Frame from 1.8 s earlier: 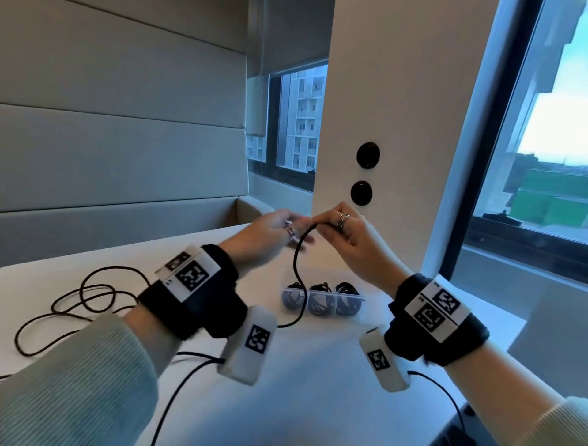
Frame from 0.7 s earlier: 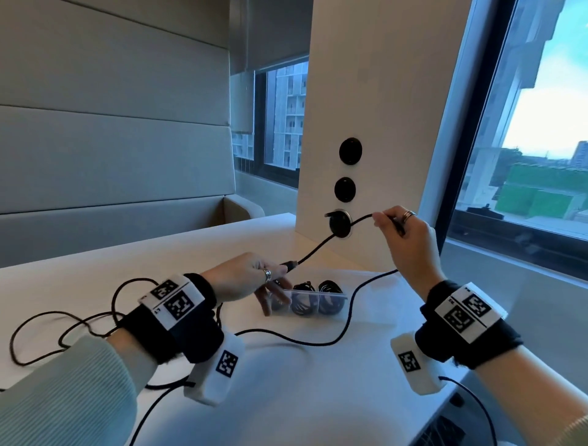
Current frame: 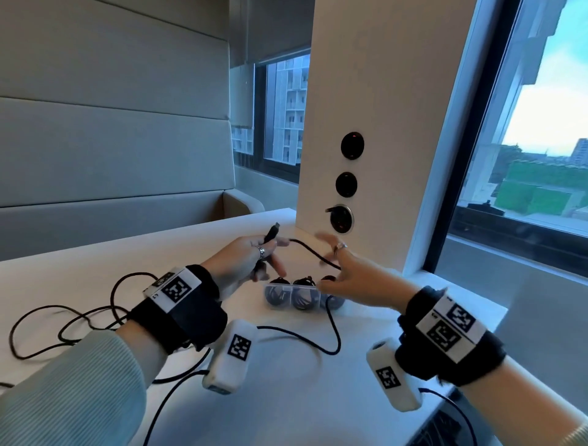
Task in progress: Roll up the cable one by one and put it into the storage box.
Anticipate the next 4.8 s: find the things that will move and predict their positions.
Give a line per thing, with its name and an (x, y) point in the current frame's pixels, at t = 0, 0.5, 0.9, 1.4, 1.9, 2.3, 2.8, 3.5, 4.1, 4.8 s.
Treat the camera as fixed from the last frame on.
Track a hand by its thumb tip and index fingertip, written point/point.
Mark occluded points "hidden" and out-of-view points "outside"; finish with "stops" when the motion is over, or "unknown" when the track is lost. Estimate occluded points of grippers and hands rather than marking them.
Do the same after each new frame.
thick black cable: (326, 299) (254, 308) (265, 250) (330, 231) (248, 269) (329, 188) (348, 220) (331, 231) (326, 253) (320, 254)
thin black cable: (73, 322) (73, 322) (69, 313) (157, 319) (84, 297) (165, 252) (96, 315) stops
left hand: (275, 240)/(291, 245) (260, 242)/(278, 257) (245, 312)/(252, 284) (180, 291)/(175, 305) (252, 282)/(246, 274) (214, 268)/(211, 275) (272, 268)/(263, 274) (302, 217)/(307, 236) (324, 243)/(330, 275) (302, 233)/(296, 241)
right hand: (313, 283)/(308, 239) (262, 348)/(262, 306) (276, 238)/(290, 258) (430, 181)/(422, 200) (246, 265)/(252, 276) (394, 162)/(391, 178) (371, 216)/(372, 238) (348, 237)/(347, 263) (359, 220)/(353, 219) (347, 252)/(341, 257)

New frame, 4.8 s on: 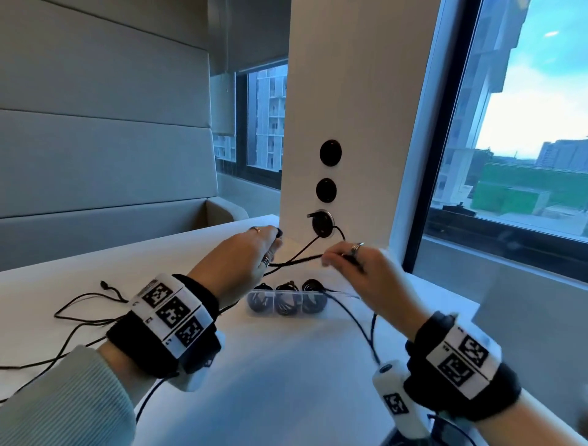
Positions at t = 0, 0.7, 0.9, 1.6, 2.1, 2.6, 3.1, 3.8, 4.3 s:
thick black cable: (299, 259) (266, 232) (278, 247) (271, 221) (286, 255) (264, 233) (284, 248) (273, 208) (237, 213)
left hand: (280, 239)/(275, 247) (267, 205)/(287, 204) (284, 234)/(290, 242) (271, 200)/(289, 191) (306, 257)/(287, 288) (278, 223)/(281, 233) (292, 219)/(295, 260) (215, 188)/(225, 221) (188, 199)/(203, 227)
right hand: (323, 256)/(319, 261) (278, 281)/(284, 288) (295, 259)/(298, 261) (285, 284)/(279, 293) (332, 209)/(328, 208) (282, 270)/(279, 275) (293, 231)/(302, 250) (345, 225)/(345, 237) (384, 256)/(407, 224)

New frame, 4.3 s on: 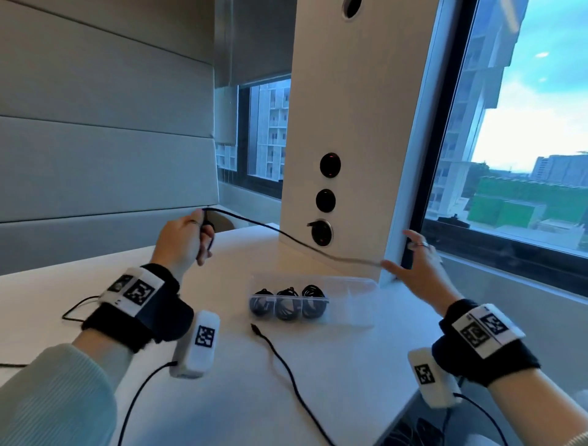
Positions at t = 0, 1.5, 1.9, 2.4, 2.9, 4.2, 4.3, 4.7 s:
thick black cable: (243, 221) (295, 280) (287, 251) (293, 249) (273, 239) (285, 238) (276, 230) (304, 286)
left hand: (198, 207)/(211, 233) (307, 283)/(323, 286) (285, 235)/(319, 237) (292, 229)/(331, 238) (289, 244)/(286, 250) (279, 209)/(311, 221) (272, 206)/(297, 214) (324, 274)/(304, 311)
right hand: (380, 263)/(402, 234) (306, 238)/(305, 239) (281, 294)/(274, 297) (289, 287)/(286, 289) (305, 291)/(301, 296) (278, 277)/(271, 290) (274, 288)/(270, 304) (317, 264)/(321, 264)

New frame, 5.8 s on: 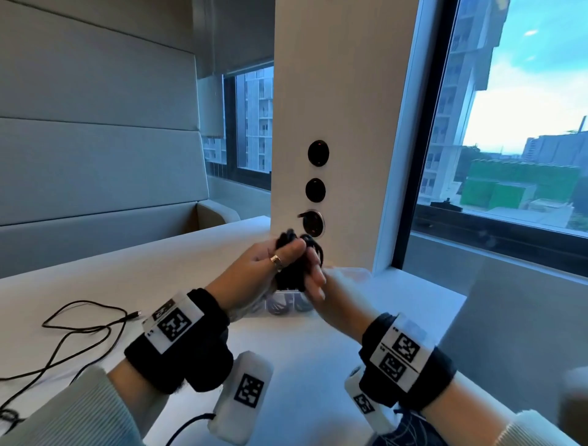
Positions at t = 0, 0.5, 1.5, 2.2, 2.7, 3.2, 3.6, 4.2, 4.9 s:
thick black cable: (294, 261) (283, 277) (294, 294) (293, 281) (279, 291) (285, 304) (278, 284) (273, 284) (260, 281)
left hand: (305, 245)/(319, 267) (302, 258)/(293, 297) (314, 275)/(303, 314) (303, 251)/(304, 273) (285, 276)/(281, 283) (288, 293)/(287, 299) (273, 269)/(281, 241) (269, 270)/(278, 247) (256, 259)/(269, 256)
right hand: (292, 275)/(301, 292) (298, 271)/(304, 275) (302, 238)/(303, 245) (298, 241)/(315, 276) (303, 258)/(301, 266) (296, 245)/(294, 257) (300, 256)/(289, 261) (285, 261)/(272, 263) (268, 282)/(273, 261)

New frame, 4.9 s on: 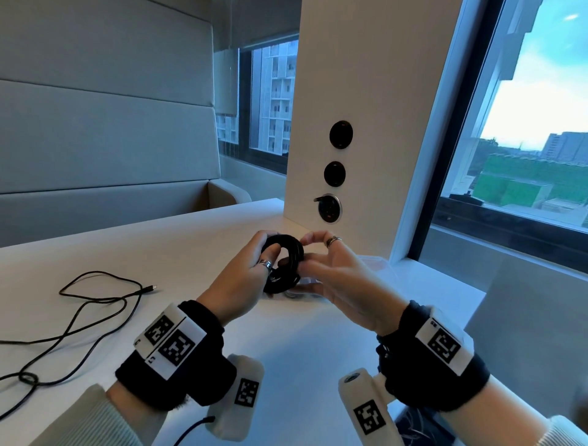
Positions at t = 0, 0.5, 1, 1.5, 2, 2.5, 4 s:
thick black cable: (282, 263) (280, 265) (269, 255) (269, 245) (270, 249) (267, 253) (274, 257)
left hand: (279, 240)/(293, 238) (276, 243)/(281, 246) (268, 241)/(272, 234) (276, 233)/(274, 224) (268, 232)/(273, 229) (263, 235)/(267, 236) (276, 232)/(280, 238)
right hand: (291, 265)/(298, 243) (289, 274)/(289, 247) (281, 275)/(273, 259) (274, 257)/(277, 247) (290, 245)/(288, 243) (275, 246)/(283, 223) (276, 245)/(273, 245)

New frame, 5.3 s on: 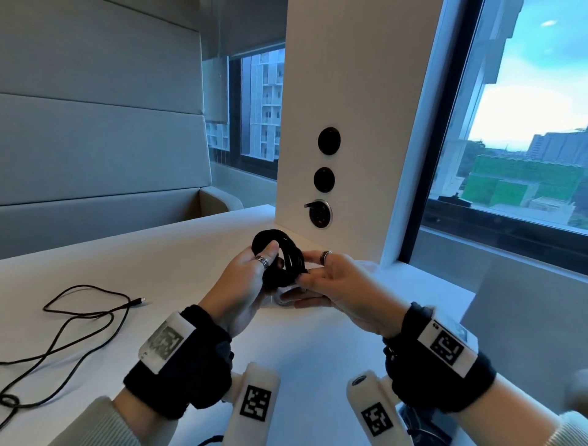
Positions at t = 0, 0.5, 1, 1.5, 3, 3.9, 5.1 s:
thick black cable: (278, 259) (334, 247) (346, 266) (336, 270) (334, 279) (316, 281) (325, 282)
left hand: (277, 242)/(290, 251) (337, 234)/(345, 243) (346, 261)/(336, 270) (333, 285)/(340, 268) (327, 282)/(324, 280) (311, 286)/(317, 285) (310, 288)/(317, 285)
right hand: (296, 278)/(285, 260) (345, 242)/(340, 258) (358, 261)/(362, 271) (349, 266)/(349, 269) (330, 273)/(344, 274) (322, 265)/(321, 267) (323, 272)/(329, 272)

